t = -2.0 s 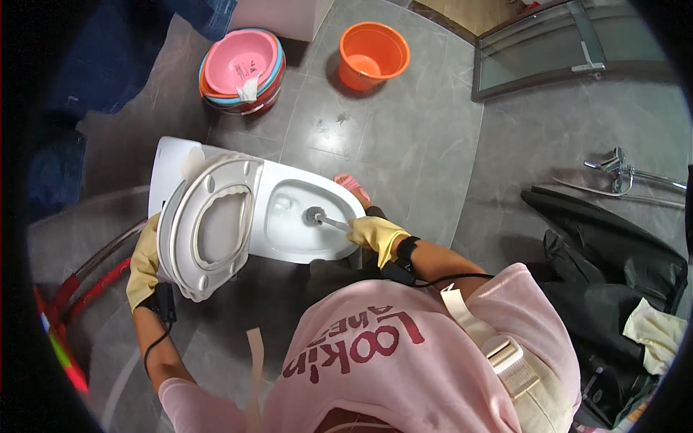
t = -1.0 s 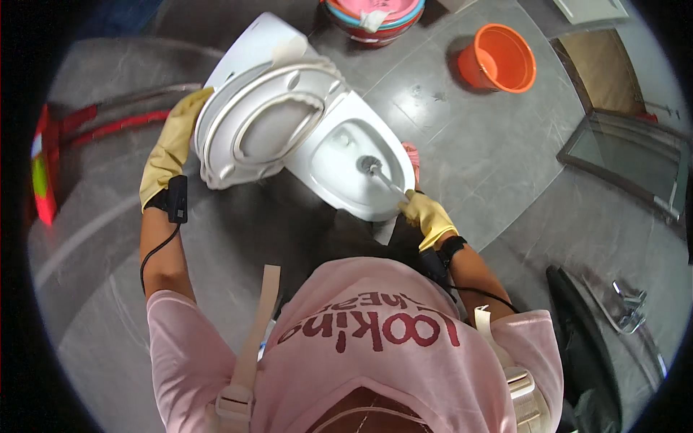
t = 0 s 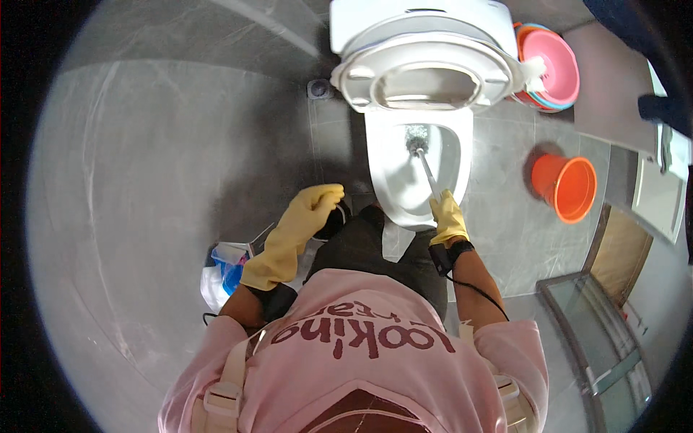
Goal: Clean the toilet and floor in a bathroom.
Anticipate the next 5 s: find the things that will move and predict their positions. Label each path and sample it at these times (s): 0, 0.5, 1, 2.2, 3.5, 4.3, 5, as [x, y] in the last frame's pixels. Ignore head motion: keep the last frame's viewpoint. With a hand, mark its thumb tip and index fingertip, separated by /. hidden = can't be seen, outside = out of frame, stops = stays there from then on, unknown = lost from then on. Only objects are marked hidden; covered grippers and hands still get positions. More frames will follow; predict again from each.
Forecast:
toilet brush: [426, 168] [427, 155] [440, 179] [308, 98] [306, 86] stops
left hand: [329, 191]/[337, 185] [329, 233]/[331, 225] [360, 278]/[361, 270] [339, 310]/[346, 310] [335, 262]/[338, 258] [313, 230]/[319, 223] [250, 78]/[213, 50]
right hand: [434, 198]/[442, 199] [433, 181]/[439, 180] [467, 208]/[470, 197] [332, 107]/[335, 100] [283, 84]/[295, 84] outside outside

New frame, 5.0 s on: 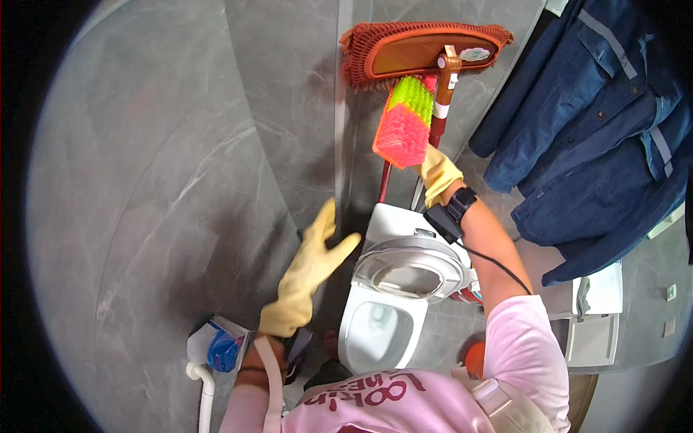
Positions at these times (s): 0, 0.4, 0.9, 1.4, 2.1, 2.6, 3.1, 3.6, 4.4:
red-handled broom with pink and green bristles: [388, 171] [399, 178] [378, 178] [322, 215] [295, 269] [319, 366] outside outside outside
red-brown flat mop: [437, 128] [437, 128] [428, 127] [443, 123] [574, 325] stops
left hand: [356, 242]/[336, 210] [409, 168]/[411, 156] [409, 148]/[407, 136] [363, 160]/[361, 145] [302, 212]/[294, 195] [301, 359]/[287, 342] outside outside outside
right hand: [408, 159]/[406, 143] [399, 152]/[397, 141] [418, 129]/[429, 130] [438, 117]/[448, 124] [430, 141]/[448, 128] [436, 294]/[422, 277] [399, 406]/[391, 397] [430, 432]/[428, 411] [536, 405]/[535, 401]

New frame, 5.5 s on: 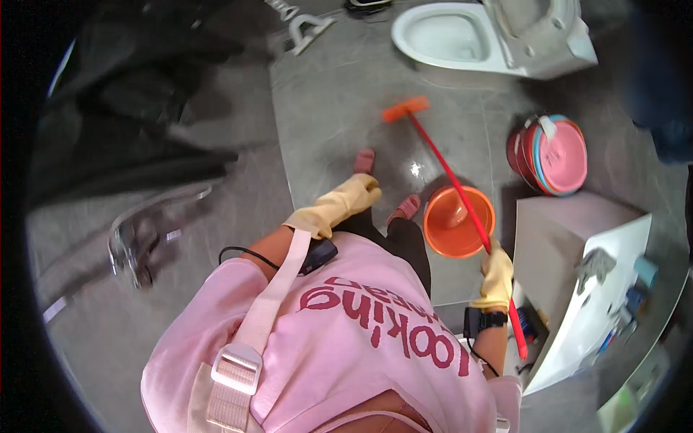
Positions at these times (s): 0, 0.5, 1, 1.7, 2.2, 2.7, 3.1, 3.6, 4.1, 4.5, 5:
red-handled broom with pink and green bristles: [455, 182] [494, 213] [494, 241] [483, 223] [455, 250] [452, 250] [438, 257] [403, 252] [384, 263] [404, 252] [450, 281]
chrome faucet handle: [146, 236] [146, 236] [146, 236] [146, 234] [150, 216] [145, 218] [143, 222] [138, 235] [142, 248] stops
left hand: [377, 193]/[375, 187] [222, 221]/[216, 216] [166, 236]/[169, 231] [163, 218]/[163, 208] [172, 199]/[169, 193] [175, 193]/[170, 189] [175, 178]/[172, 175] [172, 188]/[162, 189] [206, 208]/[200, 208] [308, 277]/[299, 270] [344, 294]/[340, 287]
right hand: [492, 255]/[493, 240] [531, 286]/[530, 279] [521, 295]/[523, 291] [513, 275]/[519, 270] [496, 293]/[499, 288] [497, 295]/[497, 294] [486, 304]/[488, 300] [452, 297]/[455, 294] [423, 300]/[431, 295] [449, 294]/[453, 284] [474, 340]/[476, 326]

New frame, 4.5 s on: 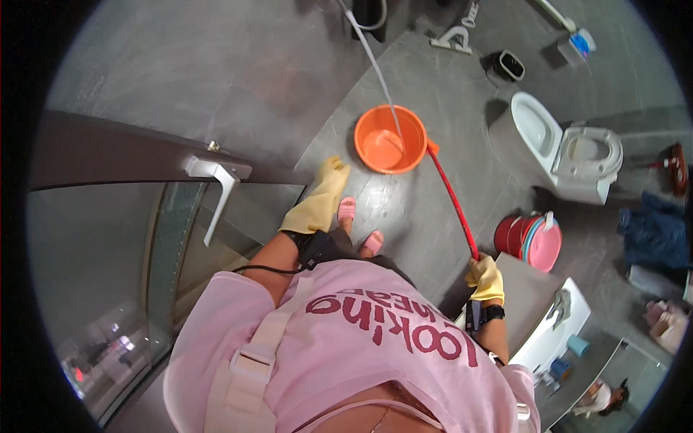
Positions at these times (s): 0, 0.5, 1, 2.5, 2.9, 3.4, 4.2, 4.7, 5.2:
red-handled broom with pink and green bristles: [457, 206] [444, 268] [471, 229] [466, 286] [439, 304] [435, 309] [426, 297] [417, 267] [496, 229]
white cabinet door: hidden hidden hidden [454, 410] [454, 410] [454, 410] [454, 410] [454, 410] [420, 393]
left hand: [349, 165]/[336, 155] [354, 212]/[348, 205] [383, 189]/[378, 179] [406, 181]/[402, 186] [378, 199]/[373, 197] [392, 205]/[387, 203] [397, 310]/[412, 322] [412, 270]/[410, 268] [488, 242]/[492, 245]
right hand: [474, 260]/[473, 258] [435, 335]/[440, 324] [458, 283]/[459, 277] [435, 335]/[434, 329] [404, 349]/[409, 341] [399, 346]/[402, 340] [374, 332]/[380, 330] [413, 413]/[420, 414] [393, 401]/[389, 409]

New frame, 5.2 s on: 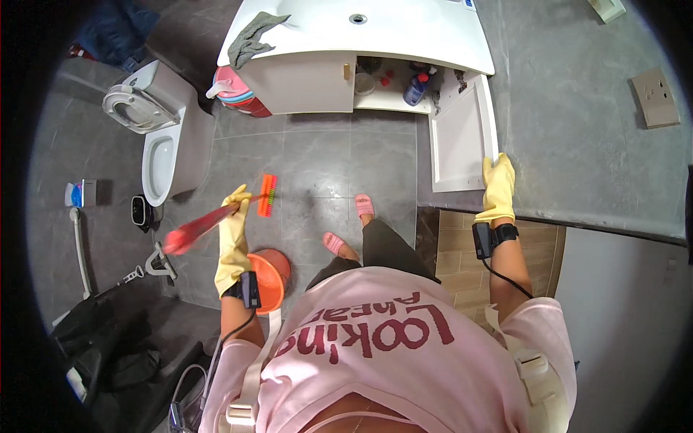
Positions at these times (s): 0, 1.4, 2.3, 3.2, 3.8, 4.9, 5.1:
red-handled broom with pink and green bristles: [230, 208] [226, 247] [202, 284] [200, 275] [168, 221] [218, 215] [209, 225]
white cabinet door: [462, 135] [397, 76] [359, 76] stops
gray cleaning cloth: [254, 38] [254, 38] [254, 38] [255, 34] [198, 47] hidden hidden
left hand: [246, 201]/[246, 194] [237, 234]/[239, 231] [208, 259]/[207, 256] [200, 260]/[197, 257] [181, 213]/[184, 212] [197, 408]/[194, 413] [178, 400]/[173, 407]
right hand: [487, 161]/[503, 156] [377, 82]/[380, 76] [257, 84]/[258, 63] [271, 39]/[265, 32] [194, 99]/[176, 95] [232, 158]/[229, 162] [216, 178]/[218, 177]

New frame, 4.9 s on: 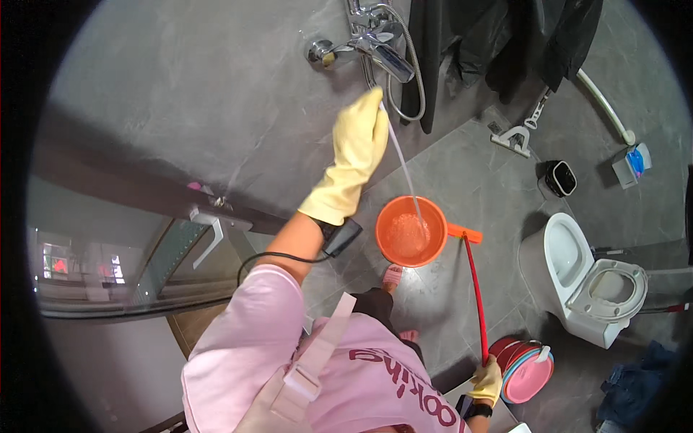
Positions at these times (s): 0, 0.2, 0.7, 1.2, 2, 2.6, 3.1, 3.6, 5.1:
red-handled broom with pink and green bristles: [479, 303] [483, 293] [483, 281] [483, 265] [496, 262] [493, 231] [499, 215] [463, 239] [378, 263]
orange bucket: [412, 231] [412, 231] [412, 231] [412, 231] [412, 231] [406, 232] [399, 248] [383, 303] [378, 347]
frosted glass door with dark frame: [135, 254] [135, 254] [135, 254] [135, 254] [241, 310] [278, 323] stops
left hand: [383, 111]/[383, 93] [417, 90]/[417, 69] [407, 130]/[407, 125] [296, 222]/[288, 215] [317, 281]/[310, 281] [426, 266]/[417, 262] [404, 267]/[402, 267] [385, 307]/[385, 310] [401, 364]/[396, 366]
right hand: [483, 369]/[486, 359] [490, 352]/[489, 349] [493, 339]/[493, 340] [500, 319]/[500, 326] [516, 309]/[517, 315] [541, 287]/[540, 286] [563, 246]/[562, 239] [547, 241]/[536, 232] [451, 235]/[436, 230]

